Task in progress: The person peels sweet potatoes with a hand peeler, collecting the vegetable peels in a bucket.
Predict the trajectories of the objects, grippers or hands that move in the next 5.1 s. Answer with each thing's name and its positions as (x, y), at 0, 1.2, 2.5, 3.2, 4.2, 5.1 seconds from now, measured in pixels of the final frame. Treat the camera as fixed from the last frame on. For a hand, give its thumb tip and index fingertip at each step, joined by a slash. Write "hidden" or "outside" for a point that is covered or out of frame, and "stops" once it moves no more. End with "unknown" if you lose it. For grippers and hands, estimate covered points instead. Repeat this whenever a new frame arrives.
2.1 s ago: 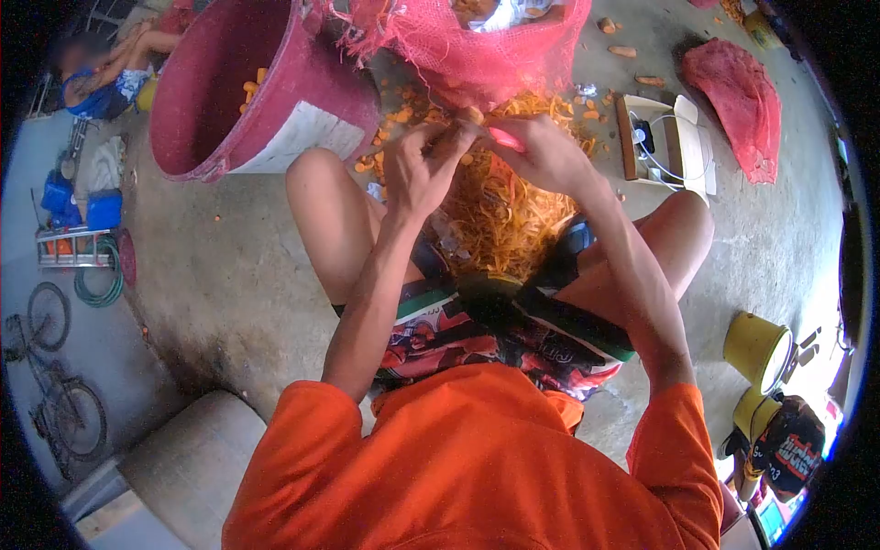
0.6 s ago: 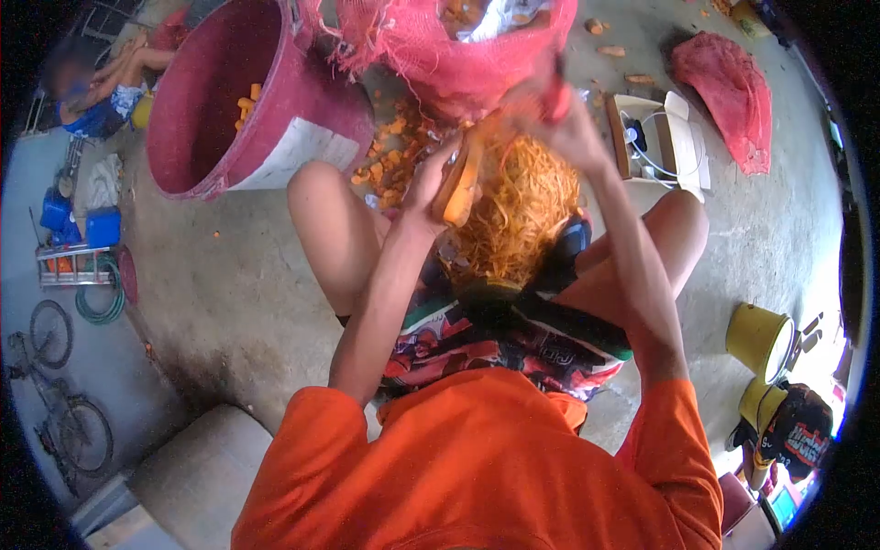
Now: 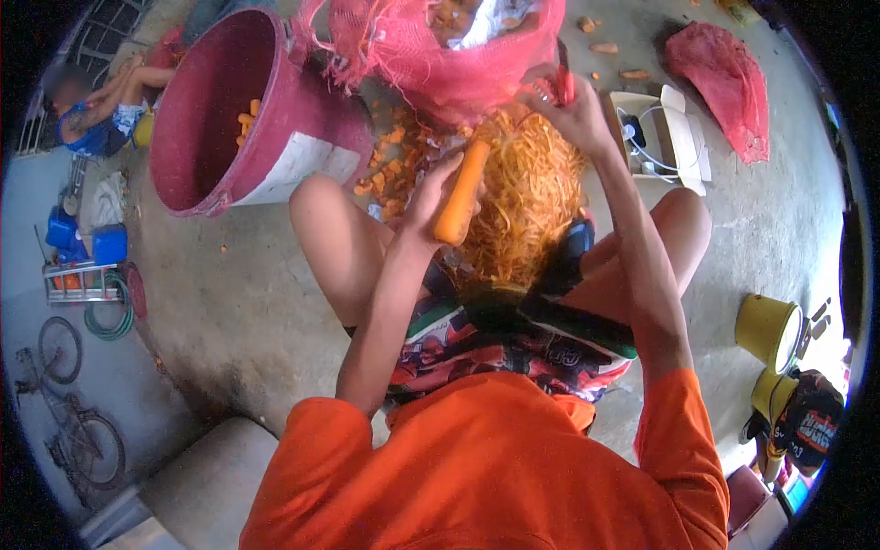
red-handled knife: (564, 77) (500, 158) (552, 95) (559, 83) (512, 133) (549, 94)
orange hand peeler: (536, 94) (467, 196) (503, 125) (524, 104) (471, 163) (500, 124)
left hand: (456, 155)/(480, 155) (454, 147)/(470, 139) (461, 156)/(482, 152) (455, 155)/(478, 154) stops
right hand: (520, 113)/(522, 93) (481, 166)/(475, 146) (511, 120)/(510, 102) (508, 124)/(506, 100) (480, 163)/(474, 139) (500, 127)/(500, 111)

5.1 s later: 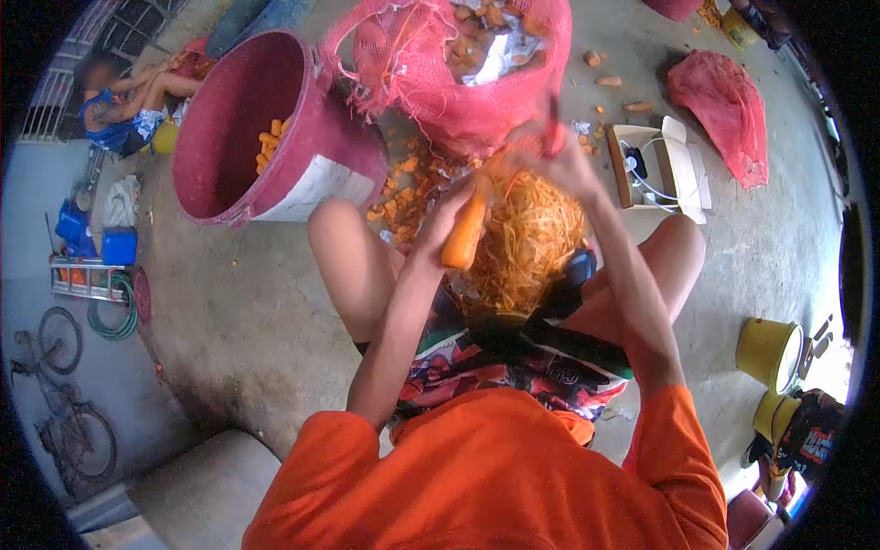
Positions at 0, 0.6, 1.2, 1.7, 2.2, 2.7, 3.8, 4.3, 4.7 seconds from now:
large carrot: (467, 225) (465, 228) (464, 231) (466, 233) (464, 222) (418, 160) (450, 190) (460, 223) (464, 238)
red-handled knife: (553, 129) (546, 129) (511, 187) (553, 126) (574, 114) (533, 151) (483, 188) (535, 122) (499, 157)
orange hand peeler: (509, 157) (514, 147) (470, 225) (516, 154) (551, 124) (534, 178) (503, 228) (518, 149) (459, 165)
left hand: (470, 179)/(484, 183) (462, 189)/(482, 187) (476, 174)/(492, 172) (469, 190)/(486, 189) (452, 179)/(476, 186) (425, 168)/(408, 152) (468, 193)/(457, 186) (448, 178)/(470, 175) (446, 177)/(472, 193)
right hand: (508, 159)/(509, 145) (511, 162)/(507, 142) (488, 199)/(482, 177) (517, 154)/(516, 139) (544, 131)/(549, 118) (532, 174)/(539, 159) (490, 198)/(491, 189) (536, 116)/(524, 130) (497, 145)/(486, 145)

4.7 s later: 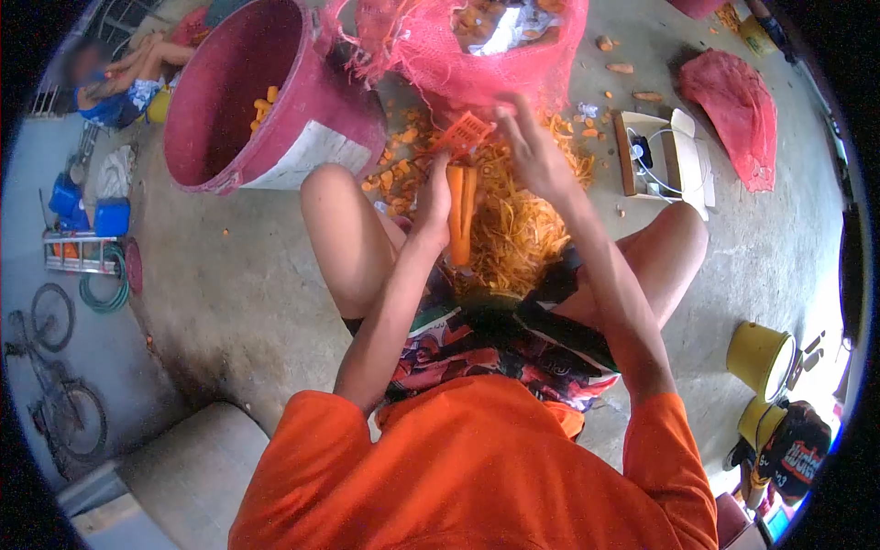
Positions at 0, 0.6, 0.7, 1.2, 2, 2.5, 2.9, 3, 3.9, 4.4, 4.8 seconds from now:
large carrot: (461, 213) (447, 201) (446, 198) (443, 197) (441, 204) (433, 198) (432, 197) (432, 195) (473, 166) (438, 161) (450, 164)
red-handled knife: (503, 129) (477, 175) (472, 176) (469, 188) (462, 200) hidden hidden hidden (503, 182) (471, 163) (474, 166)
orange hand peeler: (461, 136) (422, 132) (421, 132) (421, 132) (414, 137) (402, 134) (395, 140) (393, 140) (462, 146) (436, 123) (452, 121)
left hand: (445, 148)/(472, 166) (413, 142)/(440, 149) (413, 141)/(435, 146) (412, 146)/(436, 149) (407, 148)/(432, 157) (398, 144)/(424, 153) (389, 148)/(416, 153) (386, 150)/(414, 153) (461, 155)/(462, 170) (418, 145)/(445, 150) (432, 143)/(460, 151)
right hand: (502, 116)/(491, 116) (462, 192)/(471, 162) (459, 218)/(474, 167) (459, 232)/(475, 164) (460, 247)/(472, 198) (457, 248)/(471, 208) (459, 237)/(473, 213) (459, 236)/(473, 213) (502, 196)/(504, 176) (476, 175)/(484, 157) (461, 211)/(485, 150)

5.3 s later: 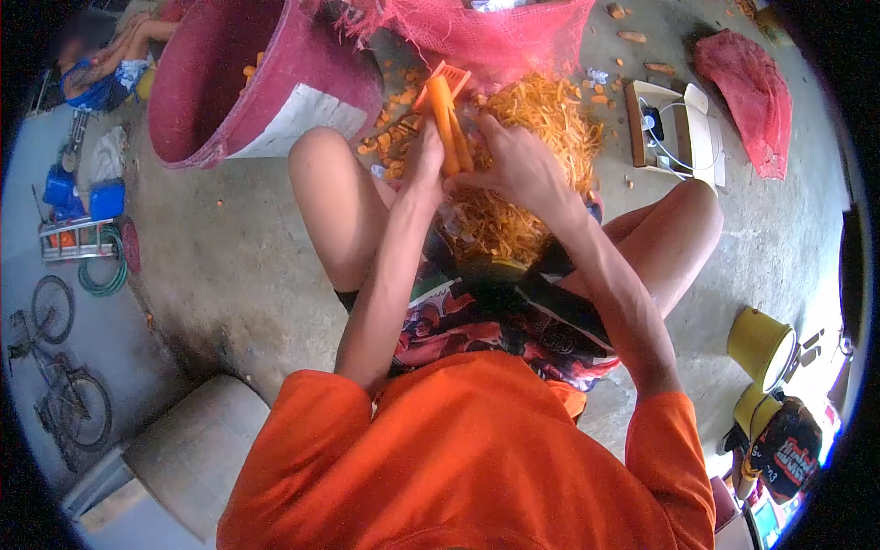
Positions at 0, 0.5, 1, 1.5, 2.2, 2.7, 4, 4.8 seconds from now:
large carrot: (448, 125) (426, 125) (420, 117) (450, 131) (232, 21) hidden hidden hidden
small tapered carrot: hidden hidden hidden hidden hidden hidden (473, 63) (467, 150)
red-handled knife: (476, 142) (466, 162) (465, 152) (558, 60) (658, 8) (684, 29) (534, 71) (558, 98)
orange hand peeler: (441, 85) (418, 89) (386, 87) (457, 83) (604, 21) (628, 29) (529, 86) (537, 121)
crumpled white paper: (500, 4) (500, 4) (500, 4) (500, 4) (500, 4) outside (469, 146) hidden
left hand: (435, 106)/(463, 106) (416, 106)/(434, 113) (382, 101)/(405, 107) (431, 103)/(463, 118) outside (492, 15)/(496, 0) (480, 41)/(491, 61) (460, 103)/(483, 106)
right hand: (459, 181)/(481, 121) (444, 179)/(474, 160) (451, 160)/(463, 158) (537, 91)/(534, 70) (635, 2)/(615, 15) (664, 23)/(644, 33) (526, 80)/(521, 72) (528, 140)/(526, 117)

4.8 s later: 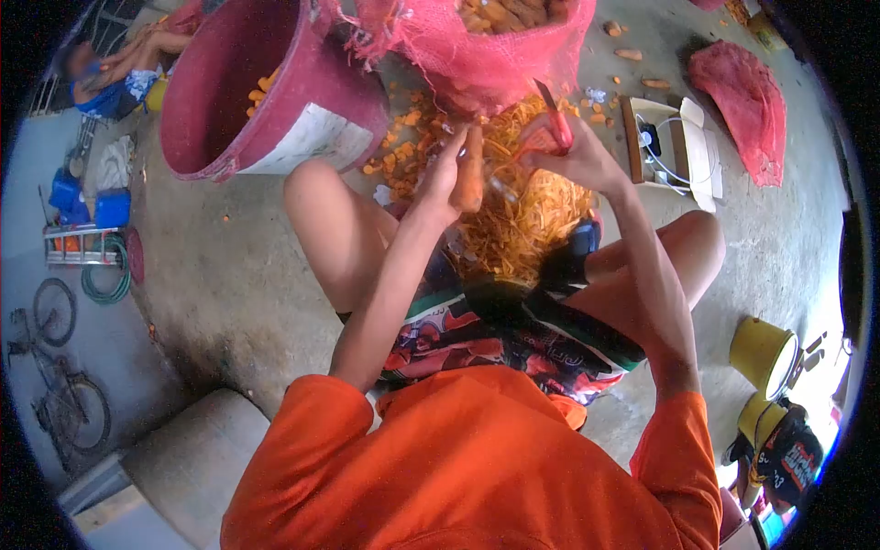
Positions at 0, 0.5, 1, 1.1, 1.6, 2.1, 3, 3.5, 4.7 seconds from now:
small tapered carrot: (470, 170) (477, 187) (473, 187) (473, 186) (474, 192) (469, 188) (467, 186) (463, 188) (471, 176)
red-handled knife: (555, 118) (528, 146) (564, 103) (563, 105) (546, 126) (548, 128) (571, 94) (516, 151) (535, 129)
orange hand peeler: (536, 142) (487, 182) (522, 123) (515, 131) (506, 150) (496, 158) (533, 115) (475, 187) (490, 158)
left hand: (463, 125)/(485, 128) (483, 141)/(489, 131) (479, 154)/(493, 150) (479, 153)/(493, 151) (484, 155)/(496, 157) (478, 143)/(498, 141) (473, 150)/(488, 151) (474, 142)/(489, 140) (470, 137)/(485, 131)
right hand: (528, 160)/(526, 138) (502, 176)/(496, 154) (529, 136)/(524, 116) (528, 135)/(523, 115) (521, 151)/(515, 133) (513, 162)/(507, 141) (532, 122)/(529, 107) (496, 174)/(487, 153) (507, 157)/(500, 137)

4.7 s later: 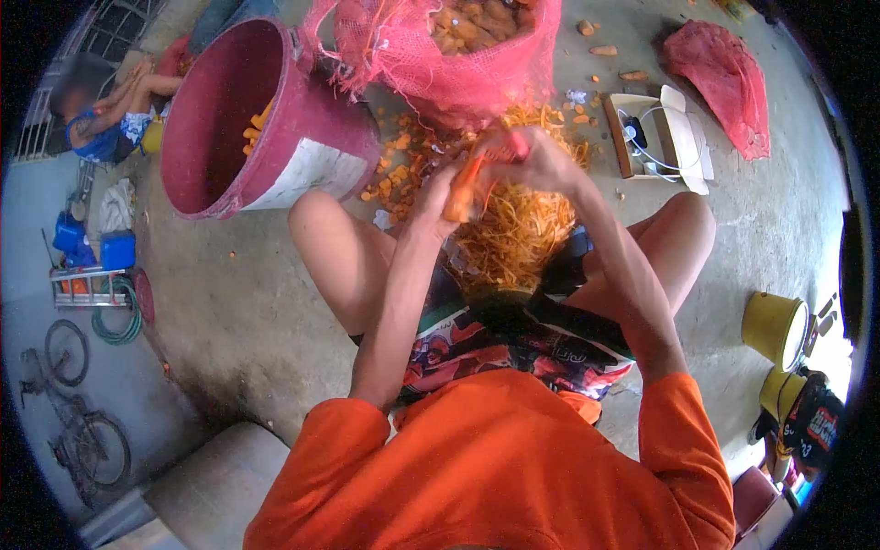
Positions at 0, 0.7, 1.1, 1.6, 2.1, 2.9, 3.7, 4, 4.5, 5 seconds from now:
small tapered carrot: (462, 192) (462, 206) (465, 204) (467, 190) (466, 201) (475, 188) (455, 165) (458, 188) hidden hidden
red-handled knife: (514, 140) (503, 159) (515, 147) (522, 120) (522, 141) (538, 124) (487, 167) (530, 150) (517, 142) (513, 131)
orange hand peeler: (476, 173) (470, 201) (480, 180) (484, 158) (483, 171) (529, 144) (506, 190) (527, 181) (522, 171) (521, 163)
left hand: (457, 156)/(470, 148) (464, 158)/(480, 154) (466, 160)/(477, 157) (464, 159)/(481, 154) (466, 169)/(478, 162) (482, 190)/(473, 175) (469, 168)/(457, 158) (474, 200)/(463, 181) (406, 22)/(408, 4) (434, 43)/(444, 37)
right hand: (491, 171)/(483, 153) (490, 191)/(475, 167) (491, 186)/(482, 167) (494, 166)/(488, 145) (495, 173)/(488, 152) (526, 143)/(530, 128) (492, 171)/(487, 159) (523, 161)/(540, 160) (515, 162)/(529, 152) (522, 154)/(524, 136)

